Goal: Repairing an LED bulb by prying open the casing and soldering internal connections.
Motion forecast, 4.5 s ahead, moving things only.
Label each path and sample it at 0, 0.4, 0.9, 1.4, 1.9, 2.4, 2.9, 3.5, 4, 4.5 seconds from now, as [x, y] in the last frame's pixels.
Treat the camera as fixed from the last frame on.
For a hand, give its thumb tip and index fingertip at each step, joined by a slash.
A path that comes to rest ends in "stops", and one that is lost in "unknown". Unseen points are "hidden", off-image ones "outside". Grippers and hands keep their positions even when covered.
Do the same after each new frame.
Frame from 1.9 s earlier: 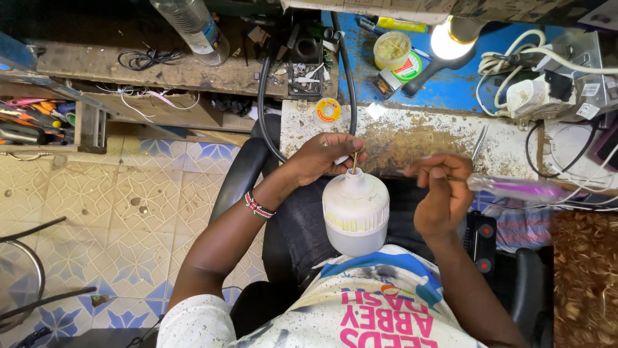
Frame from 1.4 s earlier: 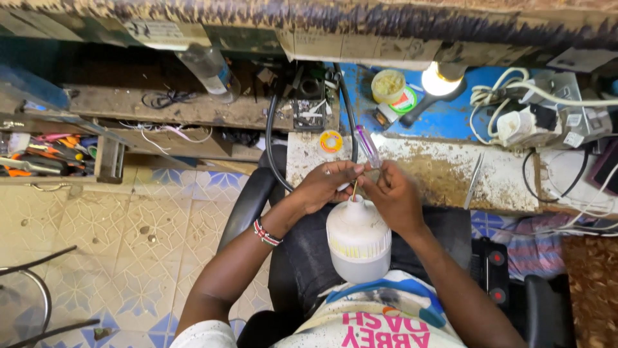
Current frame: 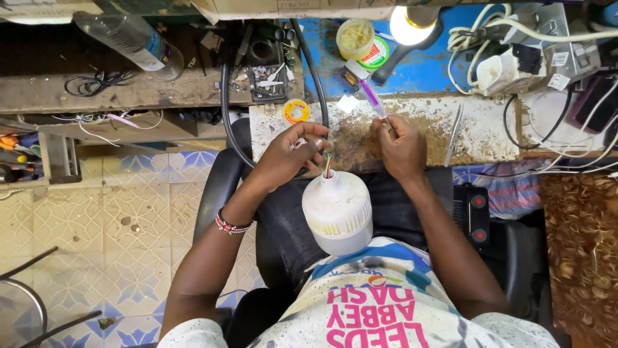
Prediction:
purple-handled screwdriver: [385, 120] [419, 115] [412, 127] stops
small white cap with red button: [303, 143] [310, 137] [318, 136] [336, 123] [348, 111] stops
left hand: [318, 143]/[324, 131] [315, 147]/[316, 128] [328, 149]/[324, 126] [322, 149]/[322, 117] [313, 139]/[324, 122] [321, 141]/[328, 136] [342, 163]/[349, 139] [346, 167]/[348, 141] [346, 167]/[346, 146] [339, 161]/[348, 147]
right hand: [377, 124]/[378, 126] [418, 120]/[416, 115] [369, 132]/[370, 119] [340, 128]/[340, 109] [351, 130]/[351, 117] [334, 170]/[326, 166] [353, 161]/[350, 151] [362, 157]/[353, 158] [364, 157]/[354, 160] [358, 152]/[345, 160]

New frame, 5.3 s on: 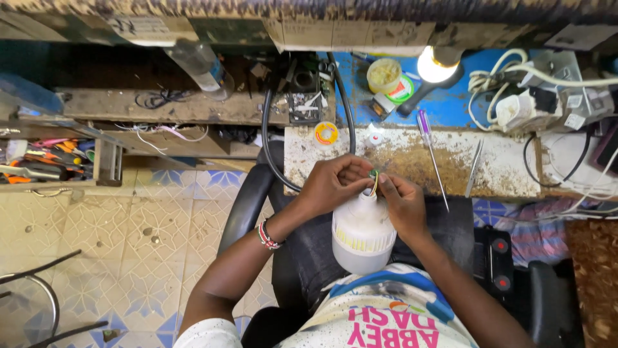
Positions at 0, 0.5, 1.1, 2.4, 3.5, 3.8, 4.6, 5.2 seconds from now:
left hand: [372, 183]/[371, 166] [370, 184]/[367, 169] [369, 186]/[366, 171] [366, 188]/[366, 174] [359, 184]/[368, 171] [364, 194]/[372, 187] [379, 202]/[383, 189] [373, 186]/[376, 179]
right hand: [382, 175]/[371, 188] [380, 176]/[368, 186] [378, 178]/[367, 185] [375, 179]/[368, 182] [382, 177]/[374, 178] [407, 176]/[399, 166] [371, 258]/[365, 196] [383, 187]/[377, 174]

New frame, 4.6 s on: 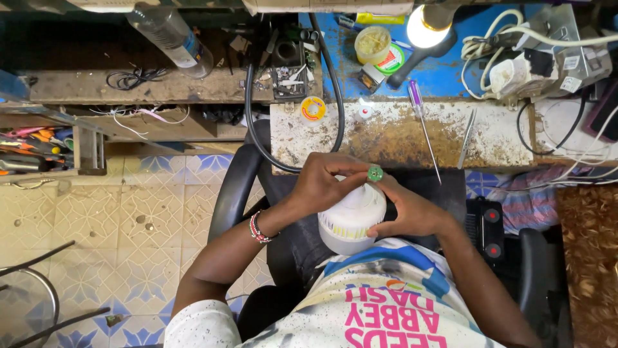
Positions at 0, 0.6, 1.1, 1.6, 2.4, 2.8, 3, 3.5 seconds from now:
left hand: [370, 176]/[374, 164] [364, 161]/[366, 153] [366, 163]/[365, 151] [362, 159]/[363, 146] [359, 155]/[360, 147] [358, 156]/[358, 146] [358, 155]/[358, 145] [358, 156]/[364, 144]
right hand: [363, 234]/[356, 171] [374, 161]/[368, 148] [378, 156]/[375, 155] [374, 156]/[372, 154] [364, 153]/[363, 139] [365, 152]/[358, 141] [362, 152]/[355, 140] [364, 156]/[362, 145]

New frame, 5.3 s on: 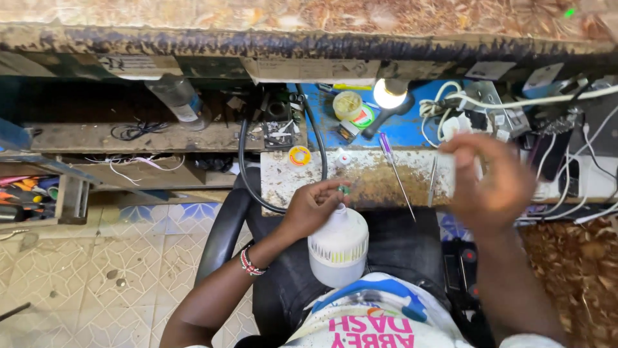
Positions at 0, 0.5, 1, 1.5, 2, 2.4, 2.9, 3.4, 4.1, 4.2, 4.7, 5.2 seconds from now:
white LED bulb with wired green circuit board: [338, 246] [337, 243] [334, 240] [336, 233] stops
black-handled soldering iron: hidden hidden hidden [432, 222] [417, 225] [428, 223] [429, 218] [427, 227] [411, 226] [411, 226] [410, 228] [406, 228]
left hand: [340, 197]/[348, 181] [333, 198]/[344, 175] [331, 190]/[342, 179] [336, 183]/[338, 180] [334, 183]/[338, 183] [334, 183]/[340, 184] [337, 197]/[346, 185] [342, 189]/[341, 192] stops

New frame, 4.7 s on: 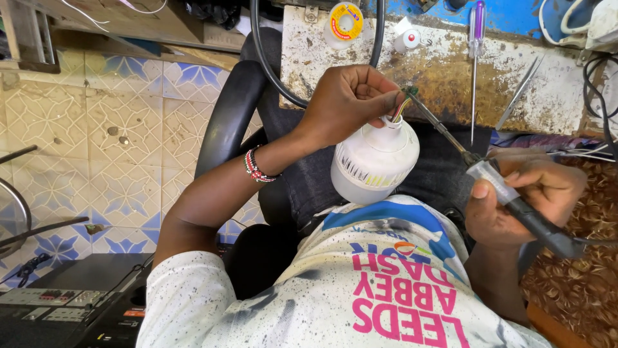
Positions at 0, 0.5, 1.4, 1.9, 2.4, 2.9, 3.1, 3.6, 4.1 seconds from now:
right hand: [479, 184]/[513, 178] [472, 181]/[505, 192] [480, 185]/[505, 186] [473, 182]/[502, 183] [476, 183]/[502, 188] [473, 184]/[498, 188] [473, 183]/[498, 188] [472, 184]/[498, 186] [476, 184]/[499, 191]

